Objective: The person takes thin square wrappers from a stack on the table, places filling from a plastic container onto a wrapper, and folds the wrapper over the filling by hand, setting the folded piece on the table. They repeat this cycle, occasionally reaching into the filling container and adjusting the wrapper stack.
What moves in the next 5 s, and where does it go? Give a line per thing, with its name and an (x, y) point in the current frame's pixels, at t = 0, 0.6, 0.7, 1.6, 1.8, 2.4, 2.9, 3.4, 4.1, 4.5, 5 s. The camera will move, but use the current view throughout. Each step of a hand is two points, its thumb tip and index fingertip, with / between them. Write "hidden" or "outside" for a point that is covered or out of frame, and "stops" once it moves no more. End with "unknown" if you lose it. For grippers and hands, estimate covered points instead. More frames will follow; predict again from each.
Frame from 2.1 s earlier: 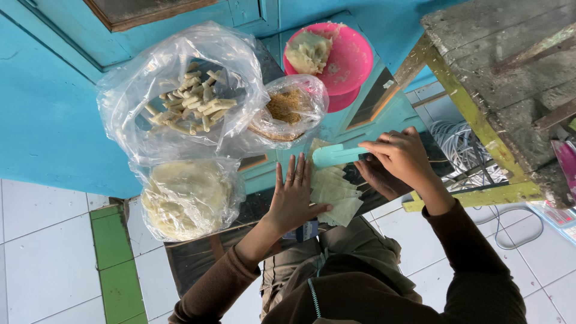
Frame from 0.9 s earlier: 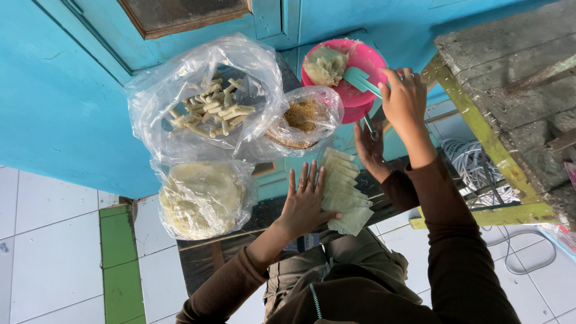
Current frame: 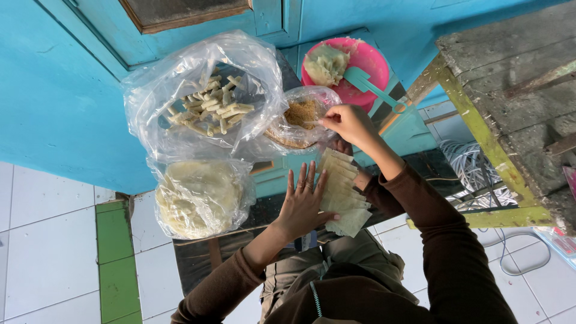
small clear plastic spoon: (313, 121) (320, 122) (329, 138) (355, 219) (357, 223) (320, 107) (314, 119) stops
left hand: (340, 217)/(323, 169) (336, 216)/(322, 170) (335, 215)/(322, 170) (330, 221)/(316, 218) (330, 220)/(318, 220) (332, 225)/(319, 217) (330, 230)/(324, 225) (330, 231)/(321, 219) stops
right hand: (313, 119)/(320, 115) (336, 119)/(339, 125) (349, 136)/(349, 140) (380, 225)/(388, 221) (383, 232)/(389, 227) (335, 117)/(342, 112) (362, 214)/(371, 212) (351, 226)/(362, 210) (350, 231)/(358, 216) (350, 229)/(357, 208) (352, 234)/(359, 214)

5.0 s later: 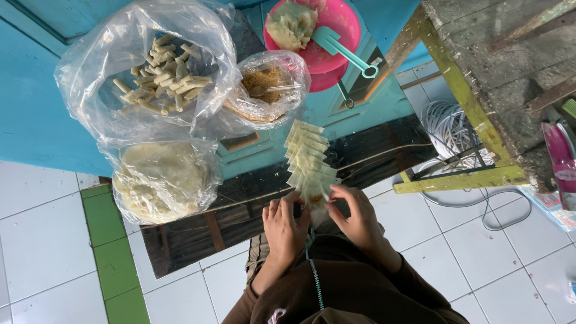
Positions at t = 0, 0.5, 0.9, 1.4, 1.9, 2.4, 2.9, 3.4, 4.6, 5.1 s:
thin square pastry wrapper: (315, 196) (315, 200) (315, 200) (315, 201) (312, 193) (315, 194) (313, 191) (313, 188) (311, 184) (331, 187)
left hand: (308, 207)/(298, 193) (306, 209)/(298, 193) (311, 212)/(303, 200) (309, 212)/(310, 204) (308, 197)/(306, 193) (311, 200)/(310, 192) (311, 191)/(304, 190) (311, 187)/(301, 190) (309, 191)/(301, 180) (307, 189)/(301, 180)
right hand: (328, 205)/(333, 185) (327, 210)/(332, 190) (327, 208)/(335, 187) (321, 219)/(321, 199) (322, 196)/(323, 188) (325, 196)/(320, 191) (323, 196)/(321, 189) (322, 189)/(327, 181) (330, 196)/(318, 179) (349, 187)/(340, 183)

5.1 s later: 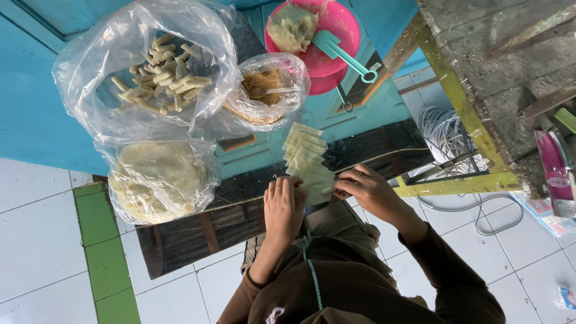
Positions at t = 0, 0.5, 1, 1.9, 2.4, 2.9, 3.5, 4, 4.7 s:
small clear plastic spoon: (281, 91) (281, 91) (281, 91) (280, 94) (283, 80) (330, 166) (335, 187) (335, 190) (286, 92)
thin square pastry wrapper: (328, 190) (310, 194) (159, 94) hidden hidden hidden hidden hidden hidden
left hand: (305, 192)/(299, 182) (314, 200)/(313, 191) (179, 104)/(150, 104) (306, 197)/(294, 194) (308, 197)/(295, 193) (309, 201)/(295, 196) (318, 200)/(299, 188) (319, 200)/(298, 186) (311, 201)/(296, 191)
right hand: (346, 190)/(338, 186) (321, 201)/(318, 195) (335, 163)/(333, 155) (287, 89)/(286, 85) (298, 73)/(295, 70) (359, 162)/(353, 156) (363, 185)/(358, 179) (366, 188)/(362, 185) (307, 101)/(306, 87)

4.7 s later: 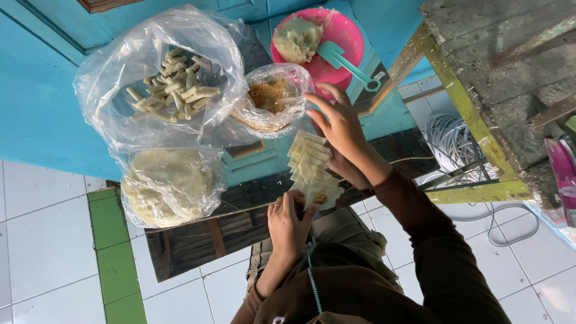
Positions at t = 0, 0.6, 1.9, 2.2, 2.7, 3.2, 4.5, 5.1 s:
thin square pastry wrapper: (322, 196) (321, 199) (314, 191) (315, 192) (314, 192) (316, 194) (315, 189) (313, 175)
left hand: (316, 208)/(301, 198) (313, 204)/(300, 195) (312, 202)/(308, 200) (311, 201)/(309, 198) (310, 198)/(310, 193) (311, 200)/(310, 194) (311, 191)/(302, 189) (310, 193)/(303, 194)
right hand: (311, 109)/(311, 96) (333, 197)/(341, 195) (322, 203)/(317, 181) (322, 197)/(320, 188) (327, 197)/(323, 191) (325, 199)/(323, 192) (331, 197)/(323, 185) (324, 190)/(322, 172)

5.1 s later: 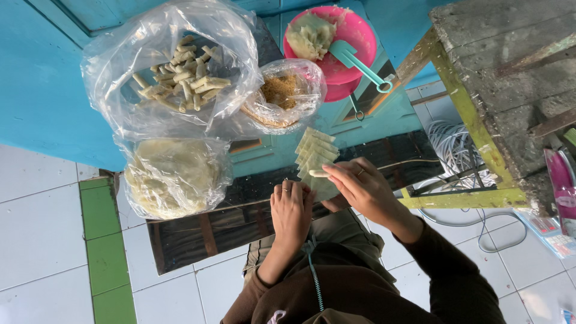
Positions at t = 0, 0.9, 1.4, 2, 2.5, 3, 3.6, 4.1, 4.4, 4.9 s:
small clear plastic spoon: (303, 97) (299, 97) (291, 94) (321, 135) (339, 183) (337, 186) (323, 119) (300, 96) stops
left hand: (313, 191)/(306, 192) (319, 191)/(311, 187) (317, 191)/(310, 187) (326, 196)/(309, 181) (327, 193)/(308, 178) (327, 193)/(307, 177) (320, 200)/(307, 180) (319, 205)/(312, 187) (317, 204)/(317, 194) (315, 200)/(318, 194)
right hand: (329, 188)/(329, 170) (309, 101)/(308, 89) (301, 92)/(295, 82) (347, 137)/(343, 128) (362, 186)/(356, 177) (363, 189)/(358, 183) (345, 126)/(344, 117) (339, 177)/(349, 168) (338, 187)/(346, 181) (329, 197)/(328, 187)

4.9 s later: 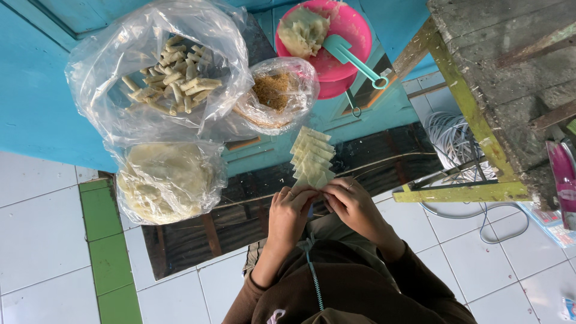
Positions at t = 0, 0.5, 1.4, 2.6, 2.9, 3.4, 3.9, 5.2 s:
small clear plastic spoon: (294, 94) (294, 94) (294, 94) (294, 94) (294, 94) (289, 93) (289, 100) (330, 166)
thin square pastry wrapper: (318, 186) (313, 182) (317, 185) (313, 179) (308, 170) hidden hidden hidden
left hand: (312, 199)/(315, 194) (313, 190)/(308, 185) (312, 183)/(306, 184) (302, 183)/(292, 178) (305, 182)/(297, 183) (309, 186)/(301, 180) (309, 186)/(302, 181) (317, 185)/(295, 172)
right hand: (327, 196)/(325, 186) (323, 190)/(319, 181) (323, 182)/(329, 176) (329, 188)/(322, 164) (319, 175)/(322, 163) (290, 82)/(295, 77) (301, 98)/(296, 92) (353, 163)/(346, 158)

